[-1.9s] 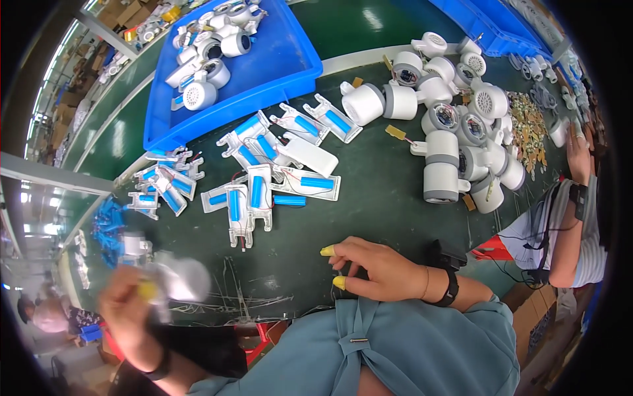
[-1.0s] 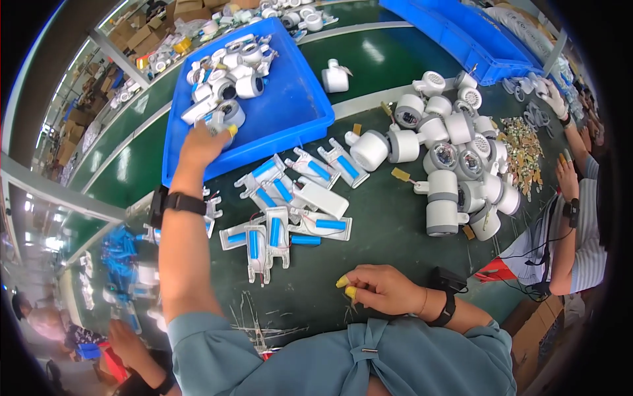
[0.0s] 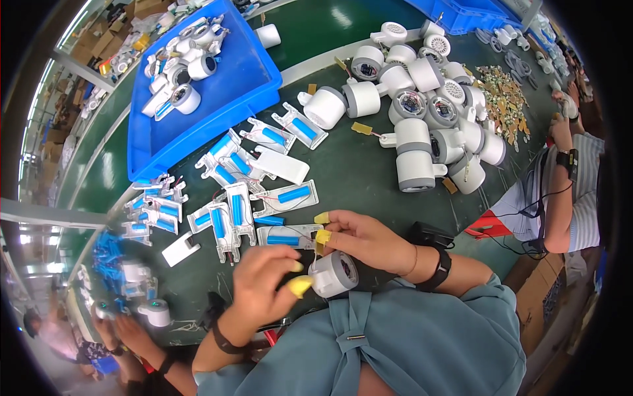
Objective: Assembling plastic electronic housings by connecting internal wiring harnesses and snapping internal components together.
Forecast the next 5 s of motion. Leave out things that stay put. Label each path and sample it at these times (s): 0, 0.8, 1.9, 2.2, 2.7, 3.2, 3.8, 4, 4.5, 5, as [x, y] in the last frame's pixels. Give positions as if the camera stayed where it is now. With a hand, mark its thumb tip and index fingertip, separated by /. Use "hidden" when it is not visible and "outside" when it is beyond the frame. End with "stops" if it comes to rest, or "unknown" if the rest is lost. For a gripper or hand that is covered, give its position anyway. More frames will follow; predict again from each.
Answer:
white and grey fan head with wired battery holder: [334, 274] [342, 259] [337, 261] [338, 263] [341, 247] [339, 239] stops
left hand: [308, 283]/[299, 263] [292, 273]/[293, 250] [287, 286]/[294, 274] [283, 289]/[292, 277] [285, 291]/[291, 274] [285, 289]/[295, 268] [286, 290]/[292, 266] [285, 290]/[293, 265] [279, 286]/[289, 265] [286, 288]/[294, 265]
right hand: [326, 241]/[315, 224] [340, 283]/[331, 223] [349, 287]/[335, 248] [347, 281]/[338, 231] [346, 273]/[345, 212] [345, 265]/[345, 206] unknown

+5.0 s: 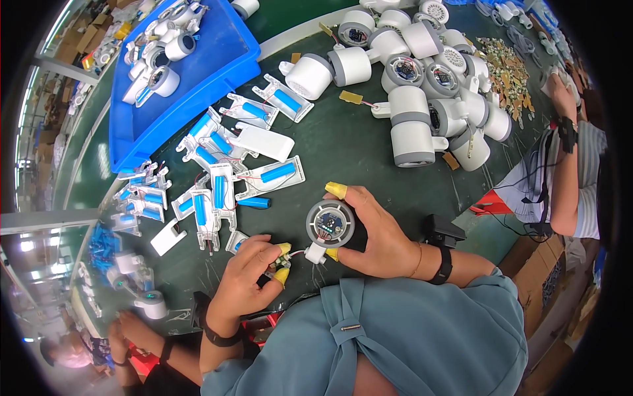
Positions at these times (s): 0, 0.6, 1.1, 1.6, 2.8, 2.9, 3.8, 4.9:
white and grey fan head with wired battery holder: [330, 224] [115, 309] [126, 299] hidden hidden hidden hidden hidden
white and grey fan head: [309, 76] [309, 76] [309, 76] [306, 75] [323, 138] [323, 138] [320, 152] [322, 161]
white holder with blue battery: [273, 175] [273, 175] [273, 175] [273, 175] [273, 181] [273, 187] [299, 216] [293, 208]
left hand: [276, 273]/[282, 249] [109, 321]/[117, 315] [102, 273]/[99, 273] [312, 100]/[306, 55] [236, 202]/[241, 184] [244, 217]/[247, 200] [282, 229]/[290, 216] [304, 242]/[305, 229]
right hand: [339, 247]/[332, 188] [348, 248]/[329, 196] [341, 243]/[327, 200] [335, 240]/[323, 204] [326, 235]/[328, 220] [316, 223]/[317, 203] [344, 219]/[337, 223] [332, 234]/[322, 238]

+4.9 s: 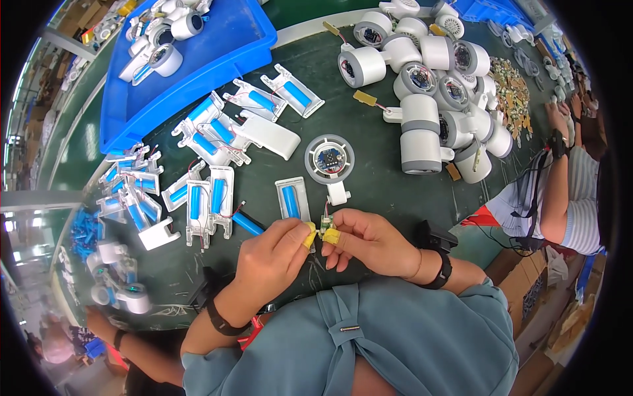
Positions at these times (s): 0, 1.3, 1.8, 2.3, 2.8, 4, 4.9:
white and grey fan head: [329, 159] [324, 172] [324, 178] [323, 180] [322, 176] [317, 176] [291, 211]
white holder with blue battery: [294, 205] [311, 231] [306, 234] [307, 230] [304, 225] [292, 223] [275, 251]
left hand: [303, 241]/[307, 227] [308, 259]/[311, 250] [291, 253]/[295, 240] [291, 252]/[297, 241] [295, 251]/[296, 241] [290, 249]/[289, 228] [259, 250]/[262, 237]
right hand: [334, 235]/[323, 238] [328, 245]/[315, 249] [325, 249]/[314, 249] [323, 249]/[312, 246] [320, 245]/[314, 240] [344, 209]/[348, 155] [347, 195]/[347, 149]

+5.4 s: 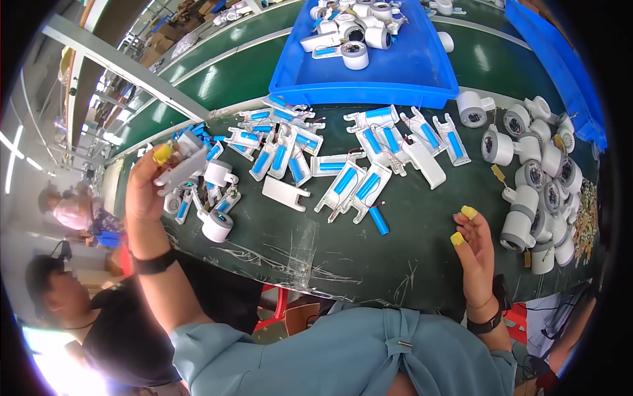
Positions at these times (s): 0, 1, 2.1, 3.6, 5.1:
white and grey fan head: [354, 55] [354, 55] [354, 55] [415, 293] [414, 292]
white holder with blue battery: [326, 52] [326, 52] [326, 52] [413, 193] [387, 203]
left hand: [155, 154]/[173, 148] [459, 322]/[488, 256] [305, 61]/[290, 46] [415, 247]/[432, 242] [383, 252]/[402, 237]
right hand: [457, 241]/[465, 208] [492, 211]/[449, 196] [424, 247]/[417, 237] [433, 213]/[417, 220] [413, 254]/[420, 238]

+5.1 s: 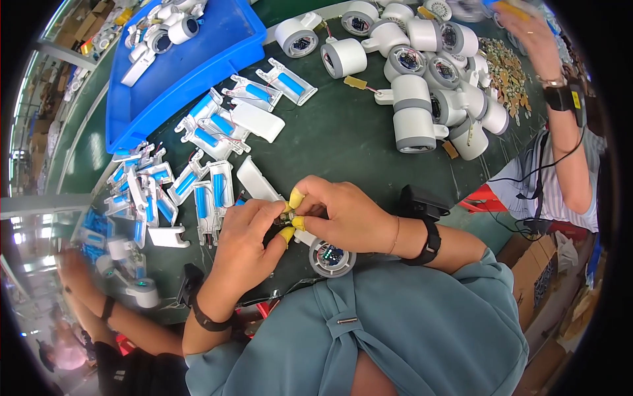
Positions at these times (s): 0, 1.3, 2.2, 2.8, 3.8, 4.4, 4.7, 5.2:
white and grey fan head: [332, 255] [312, 219] [303, 8] stops
white holder with blue battery: [257, 182] [156, 241] hidden hidden hidden hidden hidden hidden
white and grey fan head: [343, 57] [343, 57] [343, 57] [349, 77] [350, 150] [352, 149] [349, 154] [346, 155]
white holder with blue battery: [204, 208] [204, 208] [204, 208] [202, 203] [200, 193] [190, 194] [294, 236] [315, 235]
left hand: [277, 234]/[284, 210] [224, 264]/[212, 236] [156, 149]/[152, 130] [333, 103]/[355, 66] [227, 221]/[235, 203] [192, 211]/[192, 197] [275, 243]/[282, 229] [306, 233]/[310, 220]
right hand: [306, 220]/[302, 201] [316, 203]/[271, 204] [330, 215]/[317, 205] [366, 136]/[347, 129] [382, 170]/[371, 135] [362, 219]/[364, 203] [348, 223]/[339, 222] [337, 225]/[325, 226]

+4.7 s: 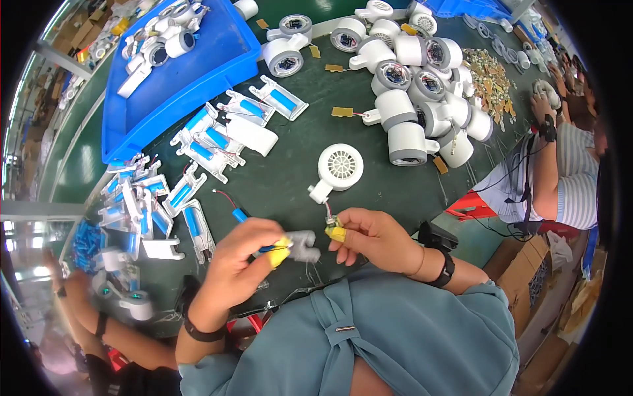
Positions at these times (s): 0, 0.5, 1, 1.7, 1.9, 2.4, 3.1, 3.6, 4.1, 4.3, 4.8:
white and grey fan head: [340, 166] [337, 168] [335, 170] [335, 171] [335, 172] [330, 170] [327, 175] [326, 176] [288, 214] [154, 248] hidden
white holder with blue battery: [289, 247] [309, 244] [297, 260] [291, 256] [294, 253] [302, 246] hidden hidden [269, 265] [143, 277] hidden
left hand: [270, 254]/[277, 240] [300, 244]/[303, 230] [301, 239]/[308, 236] [303, 241]/[305, 232] [308, 245]/[306, 234] [296, 241]/[299, 223] [303, 240]/[299, 227] [303, 239]/[298, 227] [268, 245]/[270, 226] [125, 271]/[127, 254] [85, 274]/[81, 278]
right hand: [341, 233]/[331, 233] [330, 235]/[319, 237] [330, 235]/[323, 238] [326, 233]/[319, 221] [325, 233]/[320, 222] [321, 234]/[316, 219] [315, 244]/[315, 226] [316, 243]/[315, 225] [331, 245]/[319, 238] stops

